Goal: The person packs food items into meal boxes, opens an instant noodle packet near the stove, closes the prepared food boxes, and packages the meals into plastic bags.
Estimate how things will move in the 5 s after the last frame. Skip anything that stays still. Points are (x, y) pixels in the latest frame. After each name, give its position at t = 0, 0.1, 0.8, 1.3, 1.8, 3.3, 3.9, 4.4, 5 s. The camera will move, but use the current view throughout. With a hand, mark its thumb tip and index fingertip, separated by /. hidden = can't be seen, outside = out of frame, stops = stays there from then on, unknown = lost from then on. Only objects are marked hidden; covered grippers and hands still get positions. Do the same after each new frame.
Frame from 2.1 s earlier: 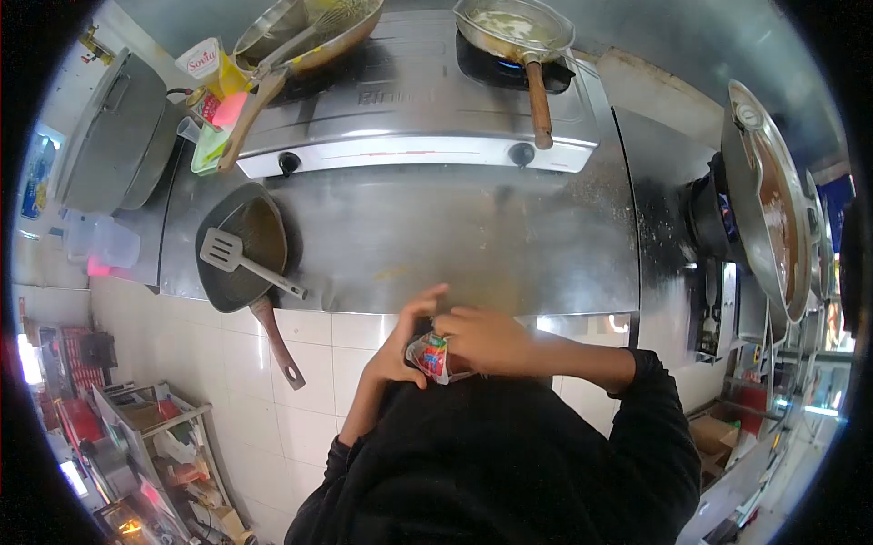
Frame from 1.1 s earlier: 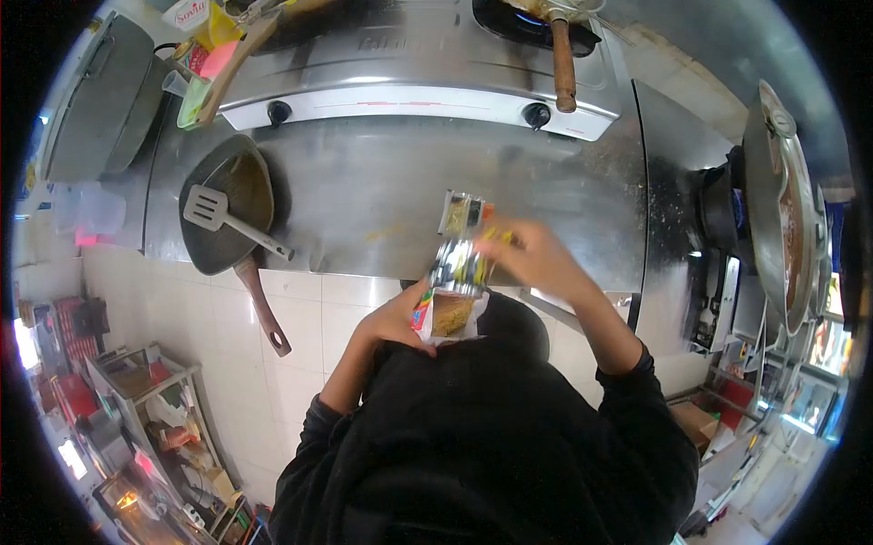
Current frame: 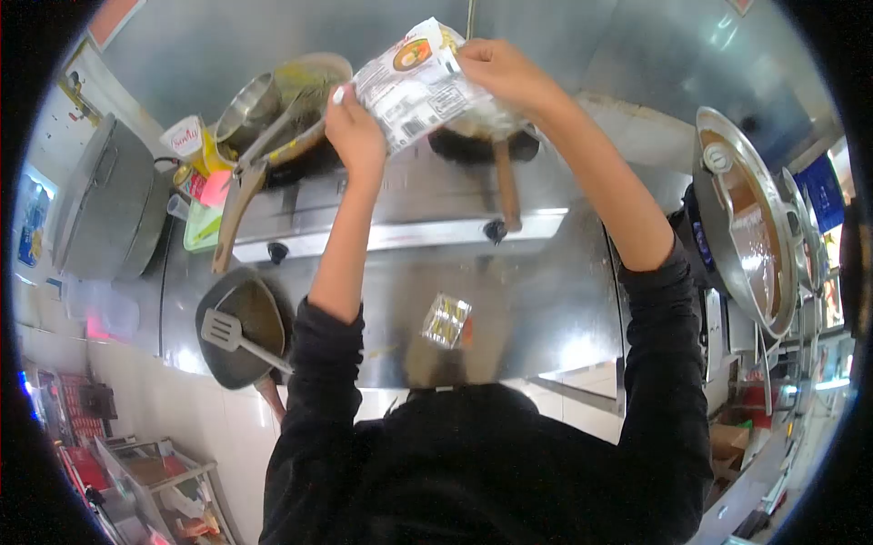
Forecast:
instant noodle packet: (413, 89) (421, 65) (384, 104) (396, 305) (396, 305) hidden hidden hidden hidden
yellow noodle block: (460, 57) (460, 27) (476, 99) (476, 99) hidden hidden hidden hidden hidden
left hand: (353, 90)/(354, 87) (370, 59)/(367, 55) (332, 107)/(344, 109) (397, 356)/(350, 362) (278, 535)/(277, 525) (80, 404)/(83, 407) (67, 422)/(69, 424) (84, 461)/(86, 464) unknown
right hand: (443, 61)/(448, 76) (456, 43)/(459, 54) (486, 57)/(509, 55) (438, 388)/(434, 375) outside (95, 345)/(97, 346) (74, 383)/(75, 382) (74, 452)/(75, 451) unknown

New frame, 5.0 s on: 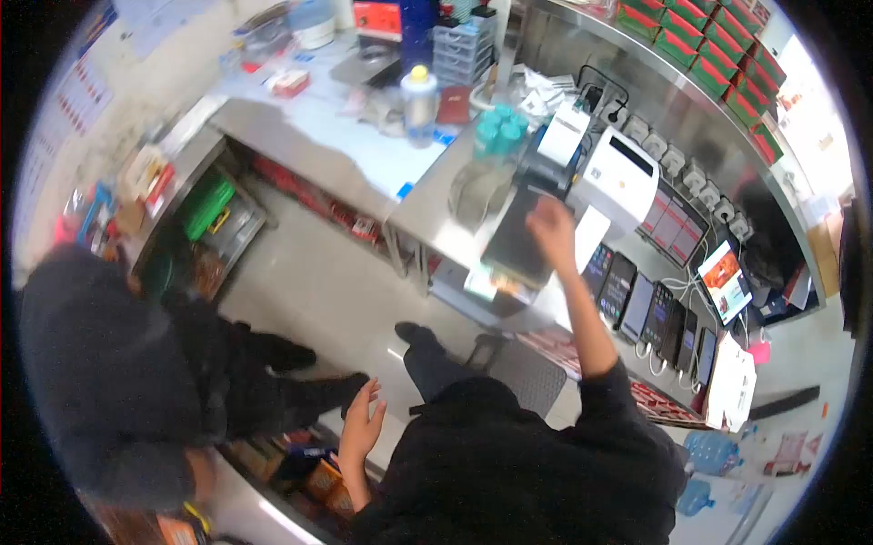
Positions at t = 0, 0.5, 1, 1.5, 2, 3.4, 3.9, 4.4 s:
printed order receipt: (563, 134) (549, 148) (476, 148) (256, 250) outside hidden hidden hidden
left hand: (384, 404)/(375, 382) (527, 182)/(537, 159) (445, 133)/(474, 156) (222, 259)/(237, 246) outside unknown
right hand: (530, 219)/(542, 203) (555, 156)/(555, 148) (470, 161)/(447, 143) (246, 236)/(250, 240) (250, 544)/outside unknown

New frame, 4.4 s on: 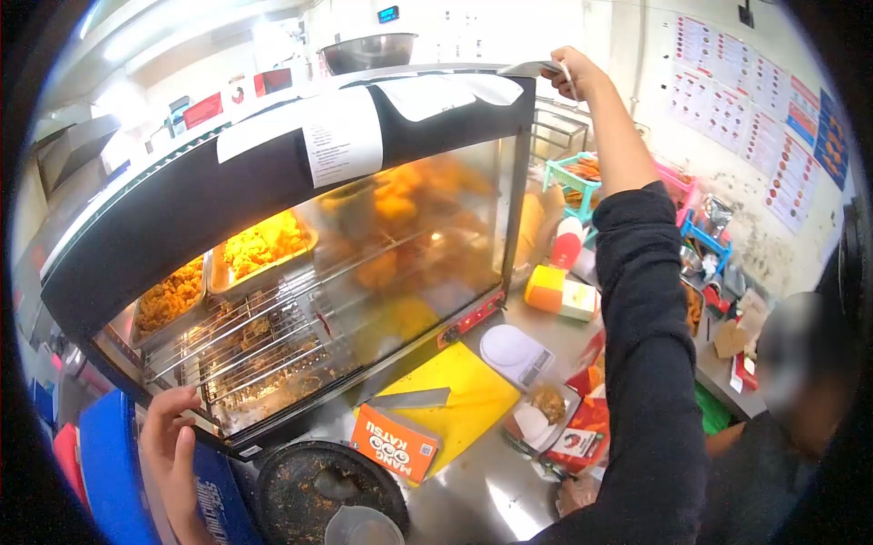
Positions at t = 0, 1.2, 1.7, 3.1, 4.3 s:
printed order receipt: (535, 68) (490, 84) (491, 83) hidden hidden
left hand: (184, 425)/(185, 397) (164, 244)/(132, 178) (165, 243)/(132, 181) (758, 476)/(762, 463) (719, 364)/(717, 367)
right hand: (551, 53)/(545, 65) (525, 91)/(513, 71) (512, 78)/(506, 75) (736, 543)/(737, 536) (761, 387)/(757, 392)

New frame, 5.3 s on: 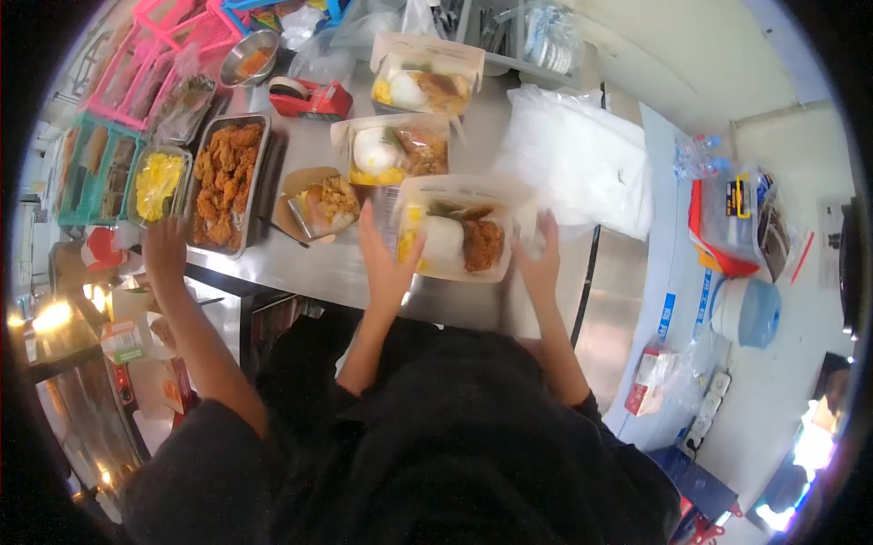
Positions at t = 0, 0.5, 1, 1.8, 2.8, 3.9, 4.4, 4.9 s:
white and red meal box: (457, 232) (444, 238) (454, 248) (490, 262) hidden (477, 255) (460, 250) (461, 256)
left hand: (408, 225)/(382, 205) (389, 247)/(384, 232) (415, 219)/(410, 202) (512, 273)/(509, 246) (624, 254)/(638, 230) (447, 295)/(463, 248) (442, 275)/(468, 216) (418, 269)/(449, 236)
right hand: (530, 234)/(546, 213) (516, 254)/(524, 231) (501, 302)/(530, 262) (653, 391)/(665, 387) (685, 404)/(687, 400) (770, 374)/(782, 373) (487, 297)/(468, 234) (478, 307)/(464, 276)

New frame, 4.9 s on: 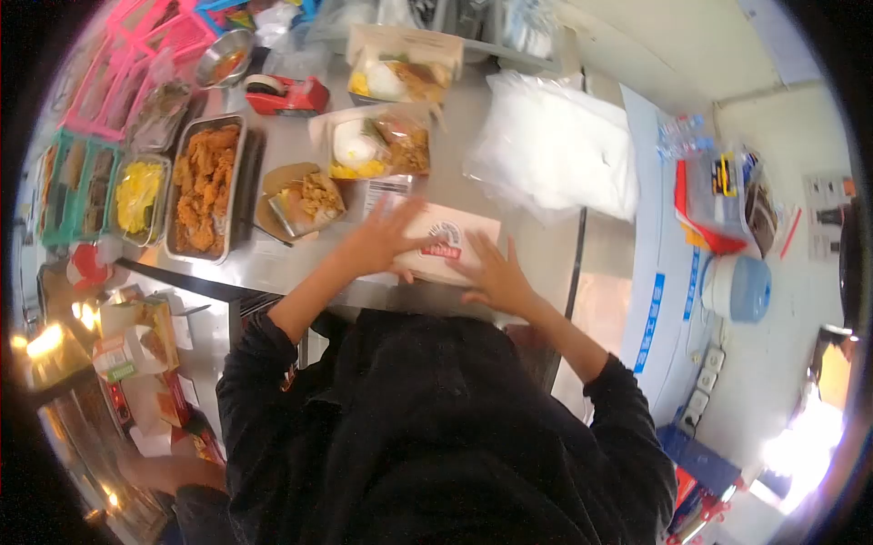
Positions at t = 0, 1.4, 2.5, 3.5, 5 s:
white and red meal box: (449, 245) (482, 238) (444, 237) (471, 228) (471, 228)
red Ayam Bang Dava meal box: (377, 143) (377, 143) (377, 143) (453, 180) (448, 251)
red tape dispenser: (286, 95) (554, 258) (555, 245) stops
left hand: (405, 261)/(435, 225) (452, 275)/(463, 253) (417, 272)/(436, 266) (392, 195)/(385, 194) (399, 275)/(402, 240)
right hand: (469, 296)/(452, 265) (542, 287)/(561, 283) (456, 272)/(495, 263) (514, 216)/(515, 223) (520, 267)/(516, 238)

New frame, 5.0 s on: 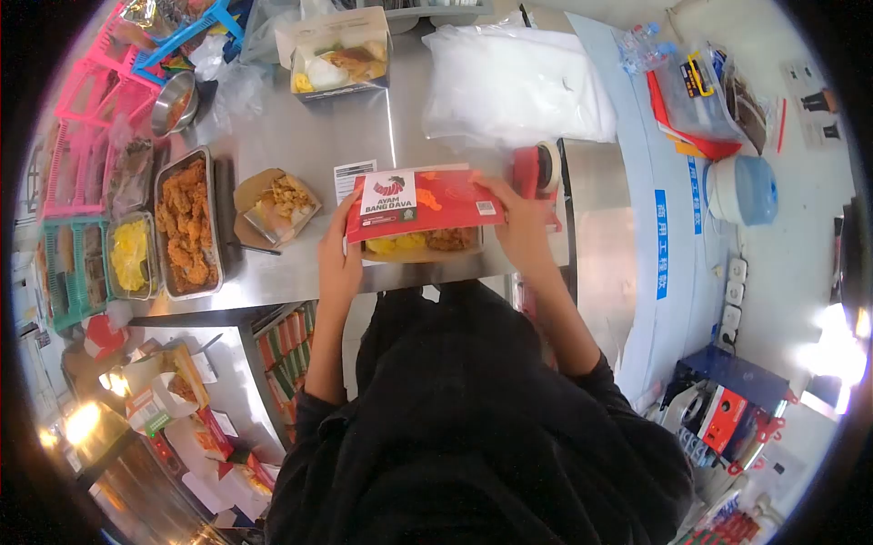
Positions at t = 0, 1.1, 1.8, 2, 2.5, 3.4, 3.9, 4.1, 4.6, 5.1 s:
orange-lidded meal box: (338, 57) (338, 57) (338, 57) (338, 57) (338, 57) (338, 57) (338, 59) (362, 72) (419, 196) (419, 201)
left hand: (370, 245)/(368, 212) (376, 254)/(374, 220) (374, 262)/(376, 229) (388, 256)/(392, 230) (435, 232)/(424, 211) (417, 231)/(441, 215) (306, 75)/(302, 80) (319, 101)/(315, 113) (329, 205)/(318, 195) (358, 203)/(340, 169)
right hand: (496, 207)/(482, 178) (472, 233)/(484, 185) (454, 259)/(438, 219) (450, 246)/(432, 219) (552, 216)/(544, 223) (450, 236)/(480, 209) (381, 67)/(391, 73) (420, 84)/(426, 97) (503, 191)/(515, 169) (522, 180)/(509, 152)

